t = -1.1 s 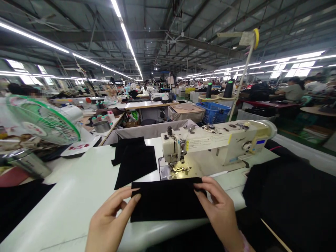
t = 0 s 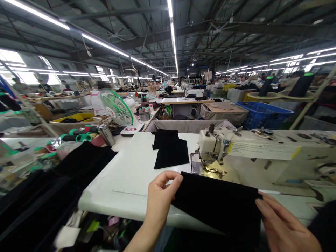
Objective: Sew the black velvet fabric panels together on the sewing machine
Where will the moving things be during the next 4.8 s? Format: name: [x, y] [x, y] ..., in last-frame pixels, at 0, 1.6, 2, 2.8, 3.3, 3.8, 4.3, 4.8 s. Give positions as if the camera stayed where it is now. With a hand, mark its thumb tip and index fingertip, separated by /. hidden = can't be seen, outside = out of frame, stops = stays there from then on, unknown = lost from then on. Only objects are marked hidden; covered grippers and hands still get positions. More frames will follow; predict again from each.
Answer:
black velvet panel: [218, 206] [199, 201] [197, 209] [195, 193] [198, 178] stops
left hand: [182, 176]/[180, 179] [190, 160]/[189, 159] [200, 170]/[200, 170] [202, 165]/[203, 162] [212, 206]/[214, 204] [214, 211]/[217, 214] [217, 215]/[217, 218] [216, 217]/[216, 219]
right hand: [260, 209]/[259, 198] [227, 230]/[229, 229] [225, 232]/[220, 233] [224, 220]/[214, 217] [223, 211]/[217, 213] [224, 222]/[217, 217] stops

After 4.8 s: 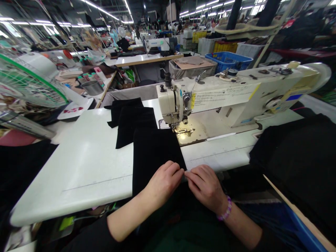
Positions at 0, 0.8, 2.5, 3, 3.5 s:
black velvet panel: [154, 153] [149, 135] [125, 125] stops
black velvet panel: [298, 160] [298, 160] hidden [306, 157] [332, 172]
left hand: [183, 176]/[183, 176] [173, 154]/[177, 154] [157, 127]/[154, 115] [162, 137]/[167, 134] [211, 175]/[231, 158]
right hand: [190, 177]/[184, 175] [179, 151]/[176, 152] unknown

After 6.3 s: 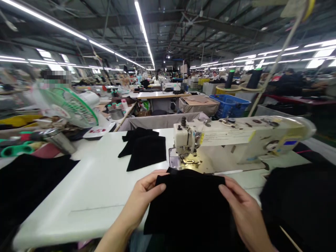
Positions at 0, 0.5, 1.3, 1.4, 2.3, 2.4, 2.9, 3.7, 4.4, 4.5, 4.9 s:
black velvet panel: [188, 206] [190, 212] [191, 215] [188, 213] [182, 212] [182, 211] [177, 206] [175, 203] stops
left hand: [164, 186]/[168, 177] [158, 187]/[161, 183] [155, 192]/[156, 191] [153, 191]/[155, 190] [150, 186]/[148, 185] [151, 186]/[148, 186] [150, 182]/[141, 185] [150, 186]/[138, 186] [144, 183]/[133, 184] [145, 183]/[135, 183] [147, 184]/[136, 184]
right hand: [219, 187]/[216, 181] [221, 190]/[223, 186] [222, 186]/[225, 182] [221, 185]/[224, 182] [216, 186]/[220, 186] [217, 185]/[220, 186] [215, 185]/[219, 188] [210, 182]/[211, 181] [212, 186]/[214, 187] [212, 184]/[214, 184] [209, 181]/[212, 183]

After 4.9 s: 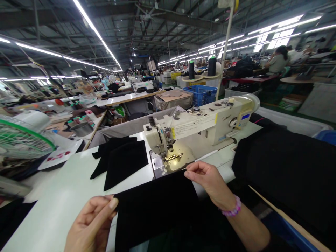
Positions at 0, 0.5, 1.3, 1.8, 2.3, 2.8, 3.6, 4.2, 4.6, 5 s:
black velvet panel: [155, 208] [123, 219] [149, 210] [150, 202] [143, 185] [139, 161] [134, 155] [121, 158] stops
black velvet panel: [285, 174] [285, 174] [285, 174] [285, 174] [285, 174] [285, 174] [285, 174] [285, 174] [223, 181] [182, 181]
left hand: [119, 201]/[107, 205] [110, 176]/[104, 180] [158, 165]/[156, 164] [161, 161]/[160, 157] [172, 208]/[177, 209] [166, 185]/[173, 180] [155, 164]/[159, 158] [139, 166]/[135, 158] [203, 234]/[204, 187] [152, 166]/[151, 171]
right hand: [184, 174]/[188, 174] [172, 225]/[172, 212] [183, 209]/[177, 213] [183, 206]/[175, 210] [181, 202]/[174, 205] [174, 180]/[170, 181] [199, 174]/[194, 170] unknown

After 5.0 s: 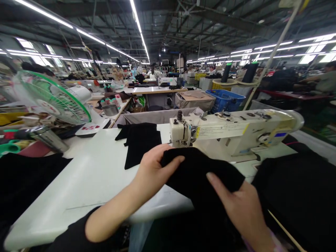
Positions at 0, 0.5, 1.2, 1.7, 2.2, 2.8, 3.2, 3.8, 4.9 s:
black velvet panel: [202, 178] [185, 189] [168, 199] [167, 195] [168, 194] [172, 194] [175, 193] [175, 193] [165, 192]

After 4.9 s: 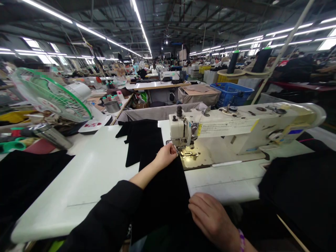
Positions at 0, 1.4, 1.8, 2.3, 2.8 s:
black velvet panel: [163, 195] [160, 184] [161, 185] [160, 185] [163, 188]
left hand: [175, 156]/[174, 154] [164, 140]/[161, 138] [164, 146]/[162, 138] [166, 150]/[163, 138] [171, 162]/[173, 165]
right hand: [196, 210]/[187, 211] [192, 202]/[185, 205] stops

